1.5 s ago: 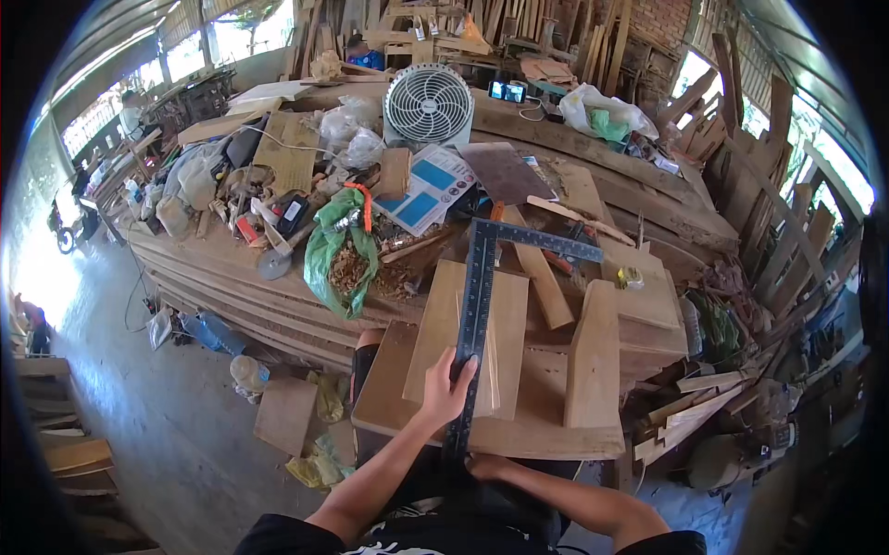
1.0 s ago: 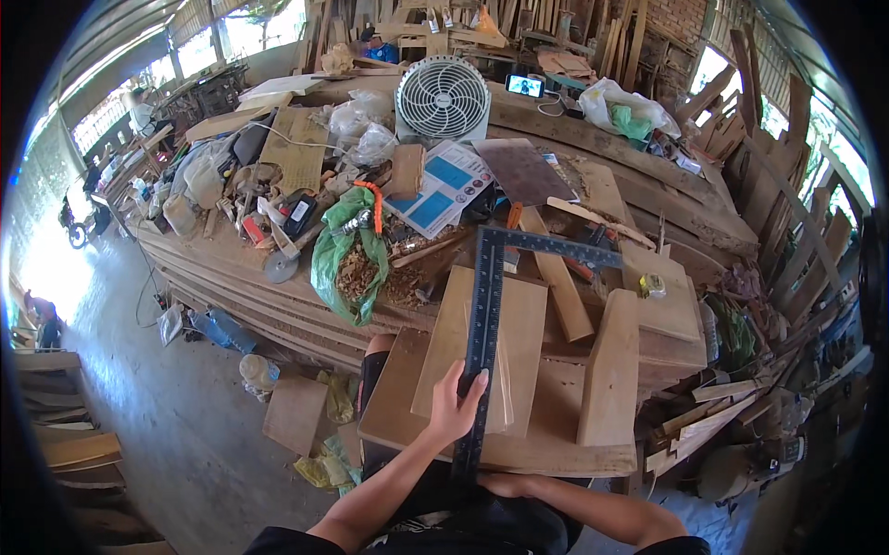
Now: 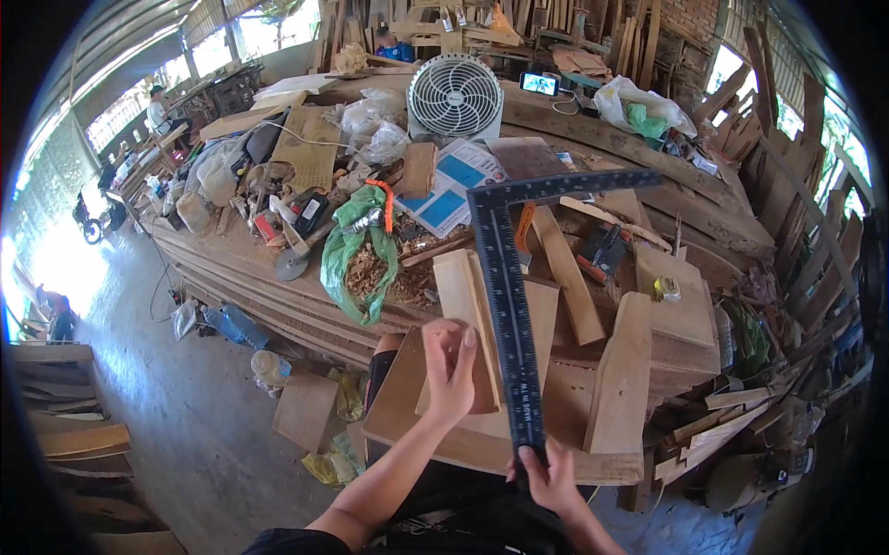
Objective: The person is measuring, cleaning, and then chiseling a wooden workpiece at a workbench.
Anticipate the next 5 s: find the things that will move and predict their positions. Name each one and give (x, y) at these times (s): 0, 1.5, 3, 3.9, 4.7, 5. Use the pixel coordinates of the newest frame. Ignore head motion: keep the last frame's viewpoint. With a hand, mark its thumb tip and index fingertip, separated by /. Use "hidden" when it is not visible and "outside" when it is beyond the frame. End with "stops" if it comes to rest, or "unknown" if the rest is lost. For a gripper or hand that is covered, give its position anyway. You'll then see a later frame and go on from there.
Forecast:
black metal carpenter's square: (506, 280) (480, 311) (446, 328) (447, 324) (417, 334) (424, 334)
small grooved wooden piece: (468, 319) (440, 303) (430, 340) (420, 345) (430, 335) (436, 339)
left hand: (470, 334)/(460, 329) (471, 302)/(450, 278) (399, 313)/(426, 300) (383, 312)/(443, 302) (430, 350)/(441, 303) (450, 359)/(455, 303)
right hand: (521, 446)/(517, 454) (527, 461)/(530, 459) (518, 463)/(525, 453) (514, 472)/(517, 487) (512, 475)/(513, 488) (518, 466)/(523, 455)

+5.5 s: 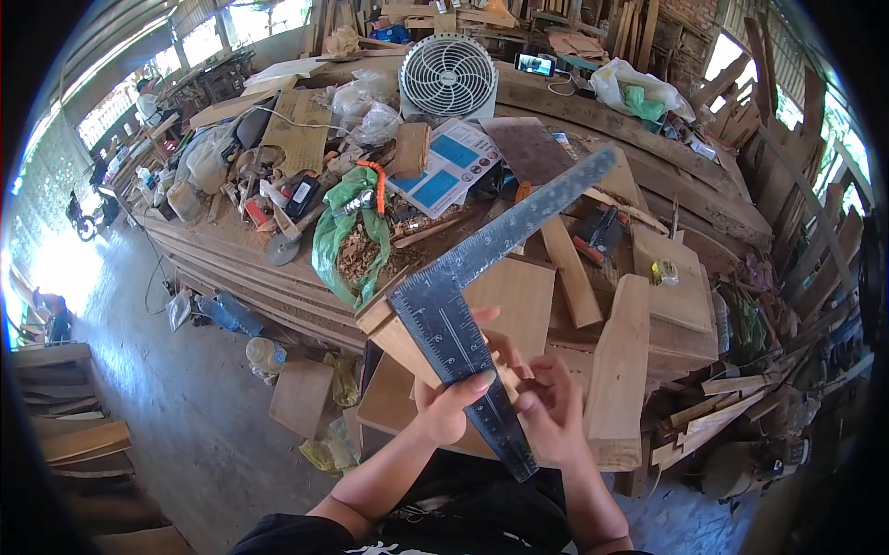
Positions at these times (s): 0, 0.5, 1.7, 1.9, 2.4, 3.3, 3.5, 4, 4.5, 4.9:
black metal carpenter's square: (447, 336) (455, 332) (557, 291) (557, 294) (556, 301) (547, 306) (547, 306) (649, 297) (605, 317) (597, 308)
small grooved wooden piece: (415, 350) (426, 352) (494, 331) (495, 334) (493, 339) (483, 338) (483, 338) (435, 363) (461, 361) (587, 321)
left hand: (486, 382)/(492, 307) (490, 372)/(467, 313) (504, 344)/(505, 316) (503, 346)/(506, 319) (502, 349)/(506, 323) (481, 336)/(495, 328) (482, 334)/(497, 327) (414, 326)/(442, 326) (432, 331)/(459, 338) (566, 340)/(539, 312)
right hand: (512, 395)/(525, 366) (469, 432)/(507, 360) (557, 385)/(533, 385) (555, 387)/(534, 390) (546, 392)/(537, 403) (534, 393)/(530, 399) (535, 391)/(533, 402) (643, 331)/(627, 343) (597, 341)/(609, 342) (542, 406)/(566, 357)

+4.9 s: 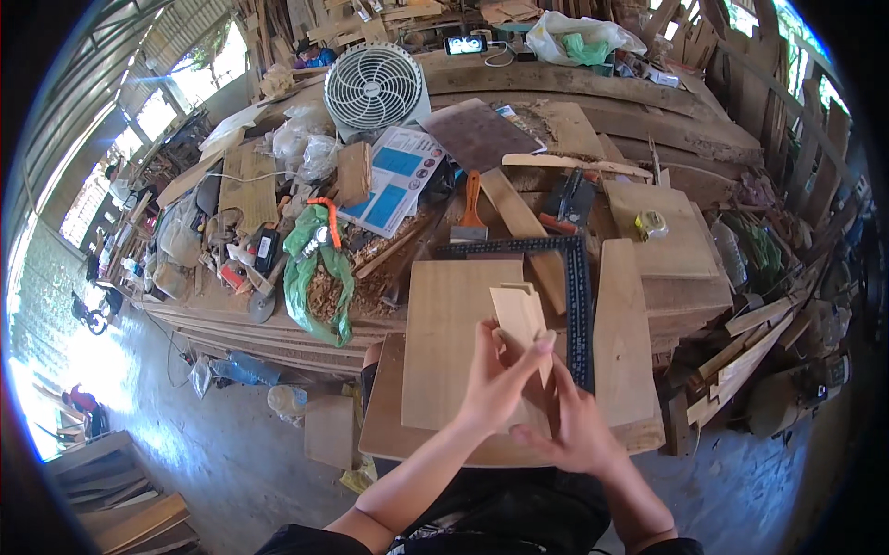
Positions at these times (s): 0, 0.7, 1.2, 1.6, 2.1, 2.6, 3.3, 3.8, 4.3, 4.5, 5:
small grooved wooden piece: (525, 336) (688, 234) (681, 229) stops
yellow and silver tape measure: (650, 225) (650, 225) (641, 219) (517, 349) (503, 365) (526, 360) (498, 374) (560, 357) (533, 377) stops
left hand: (537, 340)/(507, 312) (500, 361)/(476, 322) (497, 359)/(481, 325) (520, 381)/(522, 371) (462, 367)/(461, 383) (407, 367)/(401, 372) (414, 365)/(407, 376) (407, 363)/(404, 375) stops
right hand: (528, 413)/(547, 354) (695, 242)/(705, 234) (659, 235)/(641, 203) (563, 353)/(551, 323) (536, 377)/(527, 346) (564, 369)/(543, 346) (515, 391)/(500, 362) (575, 376)/(562, 354) (550, 383)/(534, 366) (553, 385)/(535, 365) (552, 376)/(544, 357)

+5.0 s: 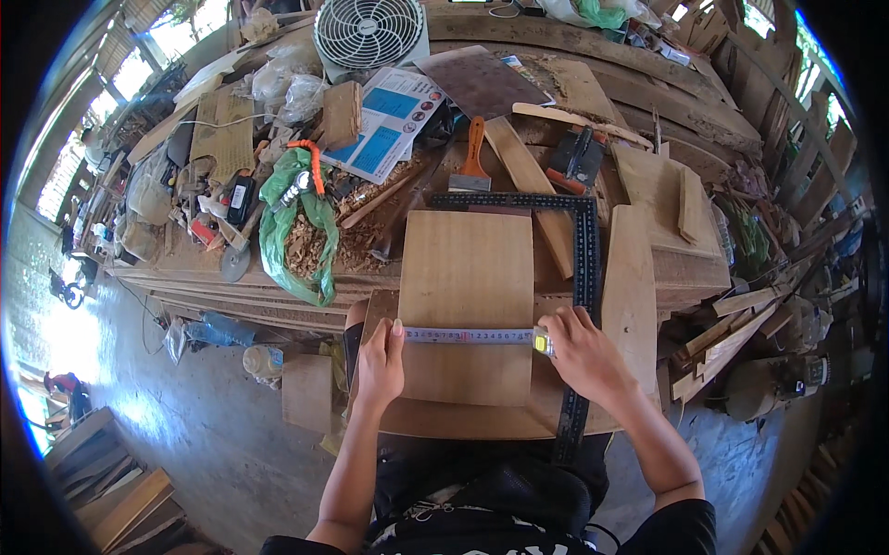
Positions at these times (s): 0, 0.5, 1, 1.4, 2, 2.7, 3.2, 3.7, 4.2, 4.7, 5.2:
yellow and silver tape measure: (546, 343) (548, 339) (532, 358) (518, 374) (496, 397) (513, 356) (506, 183) (490, 183) (487, 180) stops
left hand: (398, 323)/(397, 334) (396, 322)/(396, 337) (301, 325)/(342, 316) (318, 327)/(337, 331) (471, 403)/(474, 411) (470, 421)/(451, 430) (472, 415)/(458, 421) (472, 411)/(456, 421) (473, 408)/(458, 423) (476, 409)/(455, 424) (470, 404)/(459, 394)
right hand: (557, 344)/(549, 324) (563, 352)/(552, 326) (371, 430)/(361, 416) (258, 514)/(249, 500) (507, 416)/(486, 385) (498, 379)/(504, 332) (492, 207)/(496, 169) (478, 208)/(480, 163) (471, 201)/(475, 166) (471, 198)/(473, 166) (466, 198)/(467, 164)

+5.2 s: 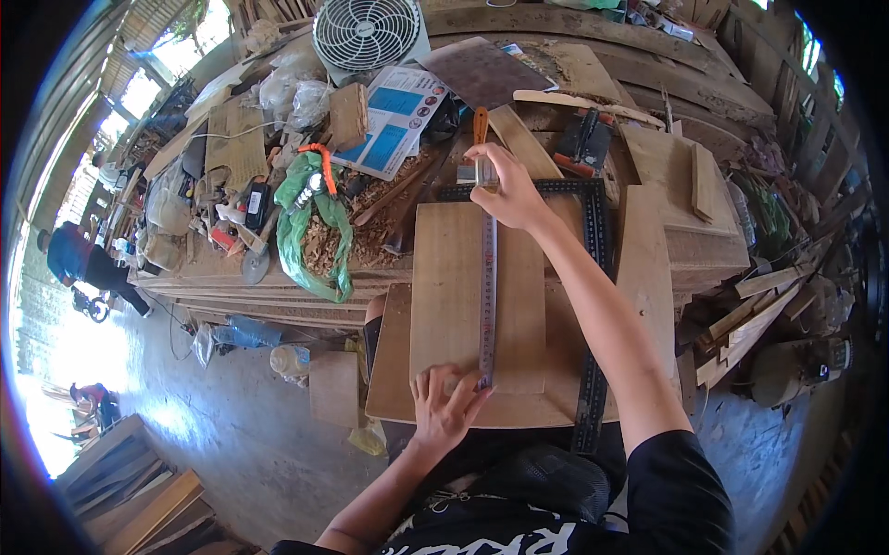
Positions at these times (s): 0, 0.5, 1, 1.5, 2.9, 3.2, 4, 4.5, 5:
left hand: (488, 393)/(476, 383) (493, 398)/(492, 367) (487, 399)/(489, 368) unknown

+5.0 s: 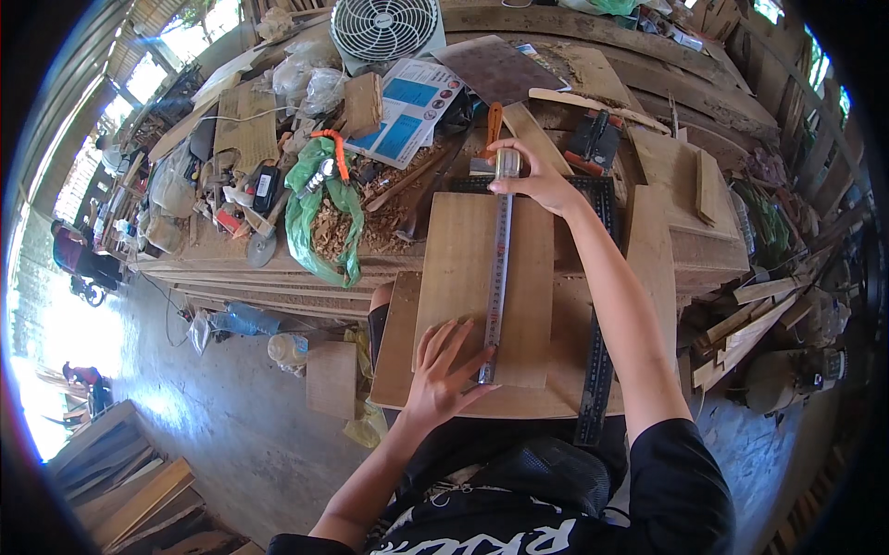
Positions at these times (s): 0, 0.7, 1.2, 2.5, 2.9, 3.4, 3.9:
yellow and silver tape measure: (508, 164) (507, 167) (507, 167) (509, 161) (527, 187) (549, 237) (613, 279)
left hand: (491, 387)/(490, 352) (491, 388)/(490, 353) (491, 389)/(490, 354) (501, 390)/(488, 354) (495, 385)/(488, 356) (484, 398)/(488, 373) (469, 399)/(485, 371)
right hand: (492, 189)/(488, 150) (497, 197)/(487, 145) (497, 195)/(489, 155) (495, 187)/(495, 137) (511, 213)/(521, 163) (525, 258)/(547, 209) (580, 286)/(610, 262)

